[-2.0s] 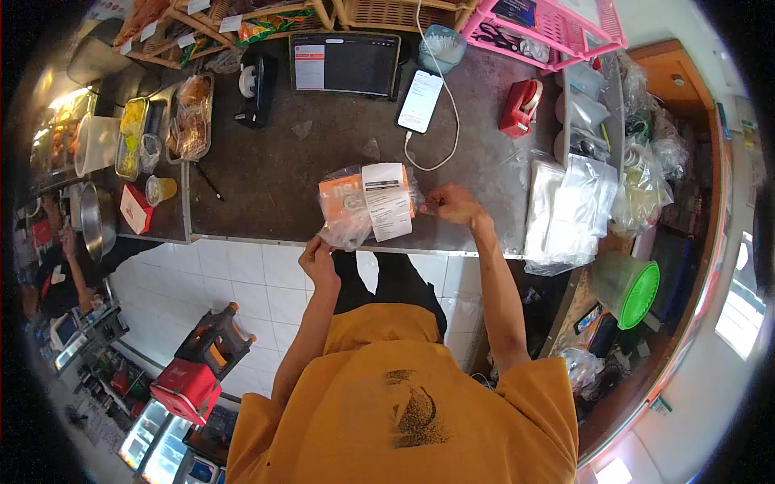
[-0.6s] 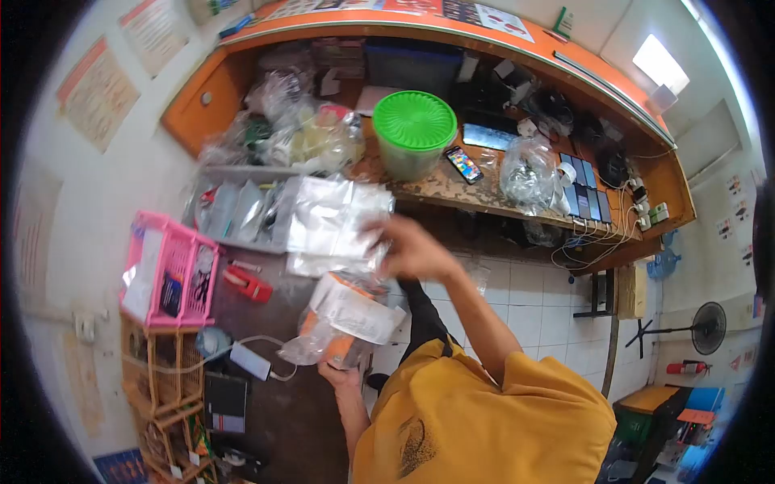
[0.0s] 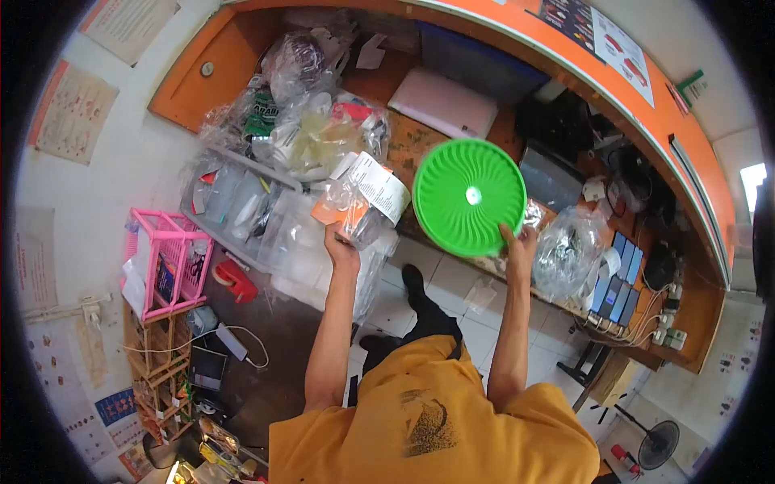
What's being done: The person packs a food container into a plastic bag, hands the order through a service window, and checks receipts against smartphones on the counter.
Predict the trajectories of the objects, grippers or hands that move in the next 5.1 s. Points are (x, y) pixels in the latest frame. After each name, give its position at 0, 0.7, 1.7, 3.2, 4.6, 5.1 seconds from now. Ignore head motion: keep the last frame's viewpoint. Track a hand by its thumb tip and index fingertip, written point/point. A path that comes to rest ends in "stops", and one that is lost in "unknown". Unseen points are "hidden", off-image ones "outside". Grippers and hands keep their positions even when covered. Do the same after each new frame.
bagged orange food box with receipt: (360, 201) (401, 156) stops
plastic tub with green lid: (470, 197) (481, 215) hidden (467, 227) stops
narrow clear plastic bag: hidden hidden hidden hidden (111, 356) (189, 415)
left hand: (336, 222)/(342, 211) (388, 221)/(371, 211) (308, 478)/(309, 472) (260, 440)/(260, 437) (225, 446)/(222, 443) (199, 427)/(198, 422)
right hand: (502, 227)/(513, 223) (523, 236)/(542, 231) (266, 458)/(258, 452) (132, 308)/(131, 306) (111, 353)/(106, 350) (152, 379)/(153, 376)

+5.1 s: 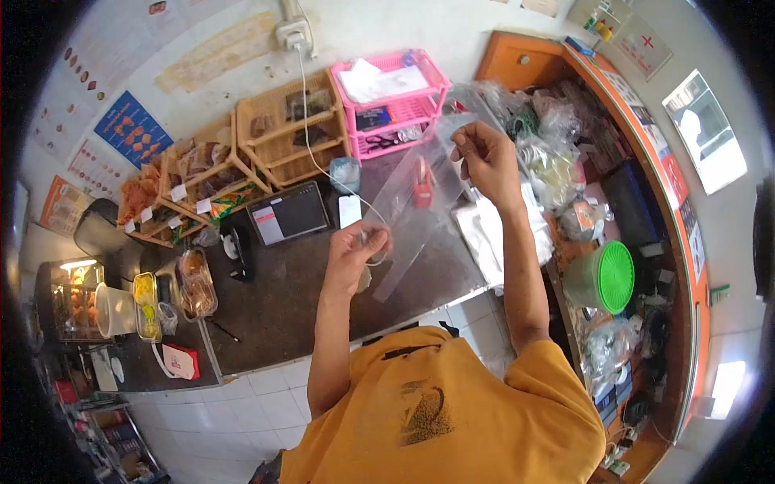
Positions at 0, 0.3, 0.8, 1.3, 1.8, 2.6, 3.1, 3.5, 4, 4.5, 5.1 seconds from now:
narrow clear plastic bag: (409, 212) (424, 216) (396, 258) (400, 266) (413, 271) (404, 283) (408, 291) (395, 280) (406, 284) (403, 273) (403, 277)
left hand: (386, 237)/(387, 232) (392, 246)/(388, 240) (395, 261)/(384, 249) (384, 263)/(385, 261) (406, 273)/(404, 269) (392, 276)/(396, 265) (403, 284)/(405, 277) (390, 275)/(389, 269) (401, 287)/(402, 291) (381, 288)/(376, 286) (400, 287)/(398, 283)
right hand: (459, 141)/(457, 141) (476, 172)/(480, 167) (417, 240)/(417, 240) (422, 256)/(426, 250) (425, 247)/(427, 244) (409, 267)/(412, 264) (410, 276)/(410, 276) (406, 277)/(404, 276) (417, 269)/(419, 265) (405, 284)/(406, 280) (420, 261)/(417, 261)

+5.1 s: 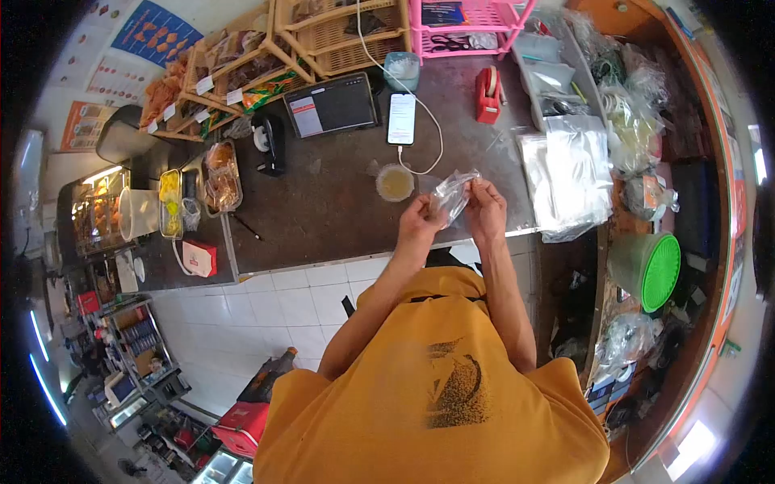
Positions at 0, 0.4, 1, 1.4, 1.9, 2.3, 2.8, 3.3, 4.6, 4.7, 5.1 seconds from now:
sealed cup of yellow drink: (395, 183) (395, 183) (395, 183) (395, 183) (395, 183) (395, 183) (395, 183) (393, 182) hidden hidden (360, 233)
narrow clear plastic bag: (451, 197) (427, 200) (418, 209) (422, 214) (401, 201) (400, 220) (398, 228) (365, 249) (374, 234) (369, 246) (355, 244)
left hand: (445, 209)/(443, 203) (423, 204)/(416, 199) (409, 215)/(406, 206) (402, 222)/(396, 209) (412, 223)/(407, 214) (403, 220)/(402, 210) (379, 236)/(373, 227) (346, 256)/(339, 260) (413, 225)/(407, 216) (418, 227)/(411, 217) (431, 237)/(423, 234)
right hand: (474, 183)/(471, 182) (435, 210)/(435, 201) (445, 204)/(448, 203) (443, 203)/(450, 207) (415, 228)/(410, 220) (421, 230)/(422, 230) (424, 218)/(427, 204) (392, 190)/(388, 156) (393, 234)/(390, 217) (377, 236)/(377, 218) (353, 250)/(354, 230)

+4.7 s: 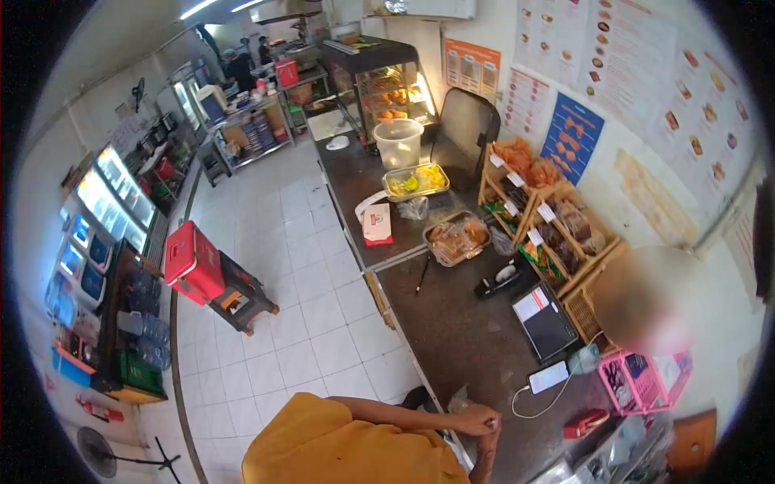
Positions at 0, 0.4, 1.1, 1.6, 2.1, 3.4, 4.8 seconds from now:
sealed cup of yellow drink: hidden (468, 391) (481, 400) (490, 422) hidden hidden hidden
narrow clear plastic bag: (460, 402) (469, 395) (481, 400) (492, 420) (526, 429) hidden (535, 472)
left hand: (490, 432)/(493, 424) (490, 444)/(492, 439) (500, 438)/(494, 433) (488, 419)/(486, 424) (521, 417)/(522, 421) unknown
right hand: (474, 407)/(485, 400) (471, 398)/(482, 392) (481, 405)/(491, 402) (507, 426)/(530, 418) (520, 436)/(535, 432) unknown

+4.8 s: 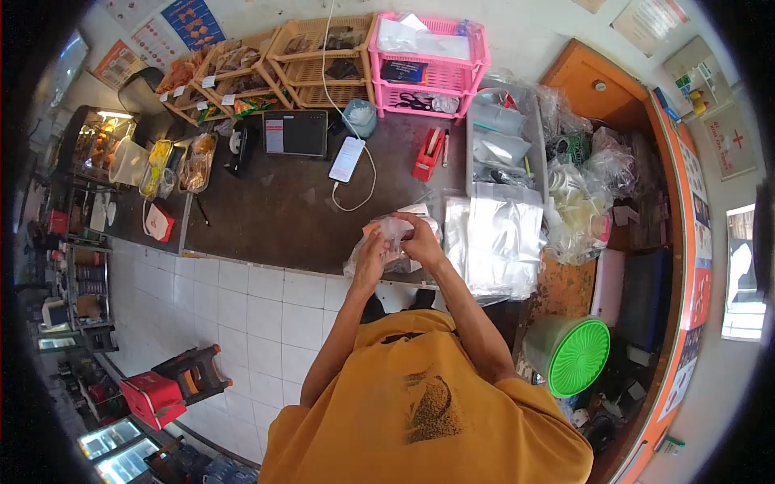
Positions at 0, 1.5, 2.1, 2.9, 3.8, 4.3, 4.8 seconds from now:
narrow clear plastic bag: (390, 236) hidden hidden hidden (388, 269) (393, 268) (388, 275)
left hand: (381, 234)/(387, 226) (388, 268)/(384, 266) (400, 256)/(401, 253) (393, 253)/(393, 251) (386, 258)/(385, 256) (384, 276)/(385, 274) (385, 262)/(388, 255)
right hand: (403, 244)/(394, 218) (394, 271)/(390, 257) (406, 251)/(409, 249) (400, 262)/(399, 258) (389, 256)/(385, 251) (406, 233)/(406, 227) (383, 249)/(389, 246)

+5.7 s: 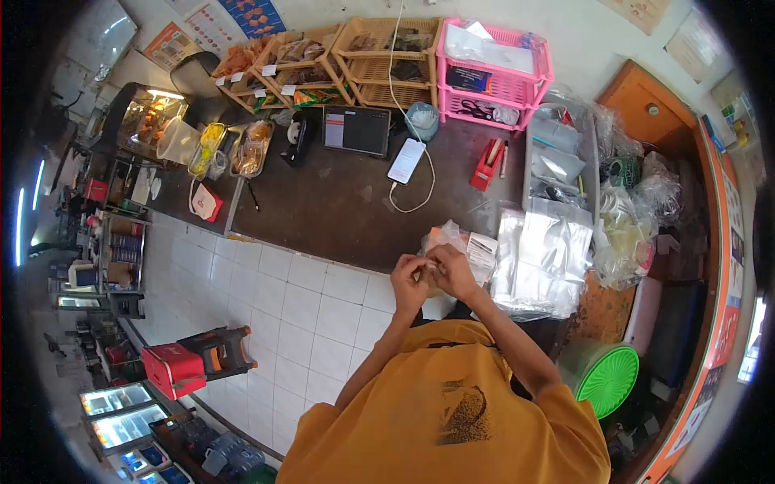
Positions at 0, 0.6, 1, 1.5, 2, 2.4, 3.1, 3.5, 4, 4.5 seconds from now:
bagged orange food box with receipt: (460, 252) (460, 252) (457, 255) (555, 270) (617, 313) (604, 313) (615, 316) stops
sealed cup of yellow drink: (434, 284) (434, 283) (434, 276) (530, 246) (607, 278) (635, 291) (634, 292) (634, 292) hidden hidden
narrow clear plastic bag: (434, 281) (434, 280) (434, 272) (535, 245) (609, 279) (636, 292) (634, 292) (634, 292) hidden hidden
left hand: (430, 269)/(431, 263) (423, 295)/(427, 292) (421, 268)/(420, 267) (464, 285)/(463, 273) (431, 283)/(434, 277) (458, 284)/(461, 282) (476, 303)/(476, 303) (470, 312)/(470, 310) (350, 287)/(354, 285) (246, 281)/(250, 282)
right hand: (430, 270)/(430, 257) (444, 258)/(443, 252) (450, 269)/(451, 265) (585, 261)/(590, 264) (648, 299)/(650, 300) (640, 305)/(636, 307) (532, 328)/(535, 320) (555, 325)/(560, 323) (379, 242)/(385, 226) (329, 164)/(339, 140)

